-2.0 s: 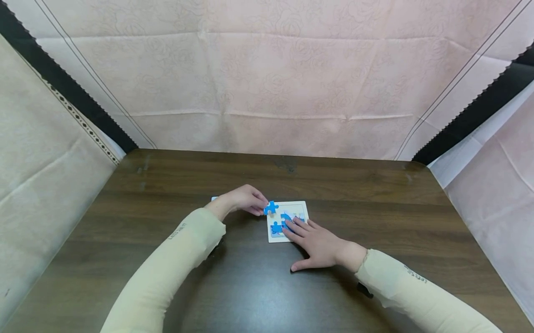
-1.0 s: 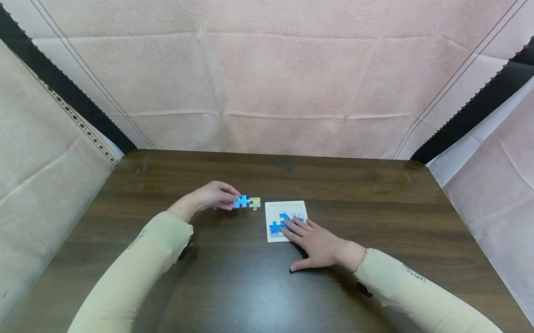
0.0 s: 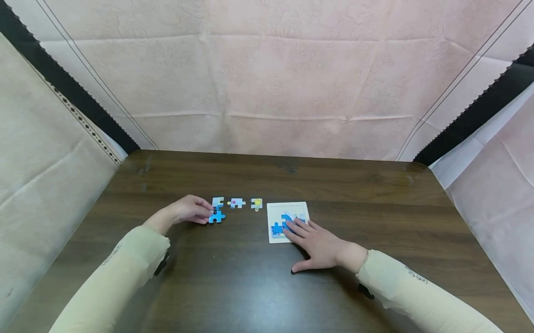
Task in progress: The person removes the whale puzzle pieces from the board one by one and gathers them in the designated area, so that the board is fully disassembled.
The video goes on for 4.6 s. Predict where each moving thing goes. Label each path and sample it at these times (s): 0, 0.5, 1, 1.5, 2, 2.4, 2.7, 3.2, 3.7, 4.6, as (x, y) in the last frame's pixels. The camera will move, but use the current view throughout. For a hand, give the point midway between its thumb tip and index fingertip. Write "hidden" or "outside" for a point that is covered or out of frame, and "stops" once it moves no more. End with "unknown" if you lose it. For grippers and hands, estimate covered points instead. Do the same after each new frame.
left hand: (212, 212) (211, 216) (212, 214) (234, 201) (267, 204) (274, 208) (279, 212) (284, 213) stops

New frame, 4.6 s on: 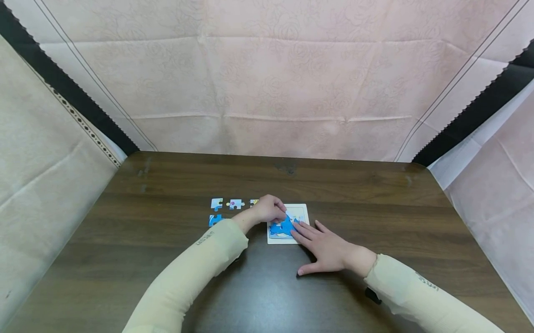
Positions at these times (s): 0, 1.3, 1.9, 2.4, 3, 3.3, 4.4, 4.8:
blue puzzle piece with whale back: (287, 220) (288, 220) (288, 220) (287, 220) (288, 220) (288, 221) (256, 199) (241, 205)
left hand: (285, 215) (285, 215) (285, 215) (285, 215) (285, 216) (285, 216) (251, 194) (236, 200)

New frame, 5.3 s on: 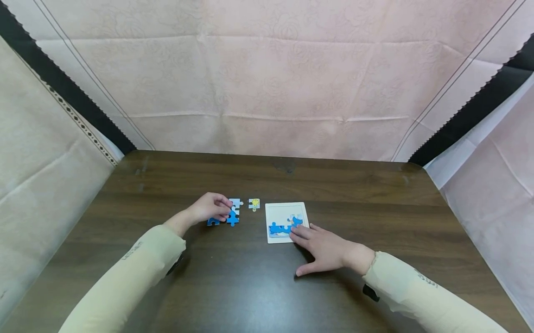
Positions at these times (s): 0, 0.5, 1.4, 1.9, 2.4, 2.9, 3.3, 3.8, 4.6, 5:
blue and white puzzle piece with whale tail: (296, 220) (296, 220) (296, 220) (296, 220) (296, 220) (296, 220) (294, 219) (296, 219) (276, 204) (258, 204)
left hand: (230, 209) (228, 210) (265, 204) (281, 210) (287, 212) (289, 213) (288, 211) (292, 214) (272, 199) (254, 200)

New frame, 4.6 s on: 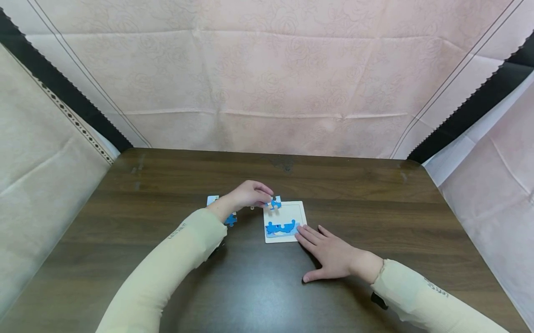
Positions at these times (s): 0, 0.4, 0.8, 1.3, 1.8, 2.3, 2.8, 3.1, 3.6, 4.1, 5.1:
blue and white puzzle piece with whale tail: (275, 203) (257, 203) (247, 210) (247, 216) stops
left hand: (271, 197) (252, 198) (242, 203) (243, 209) (247, 209) (259, 216) (263, 220) stops

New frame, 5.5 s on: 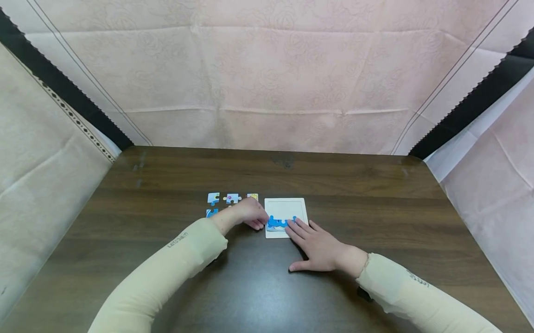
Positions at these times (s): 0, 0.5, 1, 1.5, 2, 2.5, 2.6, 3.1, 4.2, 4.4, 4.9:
blue and white corner puzzle piece: (273, 224) (274, 223) (274, 223) (273, 222) (252, 214) (228, 222) (224, 223) (210, 228) stops
left hand: (267, 221) (270, 221) (271, 219) (270, 217) (250, 210) (225, 216) (221, 217) (208, 222) (224, 213) (235, 213) (265, 217)

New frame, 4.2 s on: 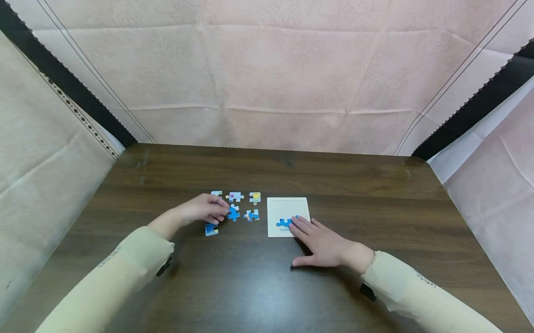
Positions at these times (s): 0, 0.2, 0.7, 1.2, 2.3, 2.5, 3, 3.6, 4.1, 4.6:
blue and white puzzle piece with whale belly: (285, 224) (285, 224) (285, 224) (285, 224) (287, 224) (287, 224) (290, 222) (273, 212) (249, 214) (235, 221)
left hand: (227, 211) (238, 211) (267, 216) (275, 219) (283, 222) (284, 222) (286, 222) (267, 210) (243, 211) (228, 218)

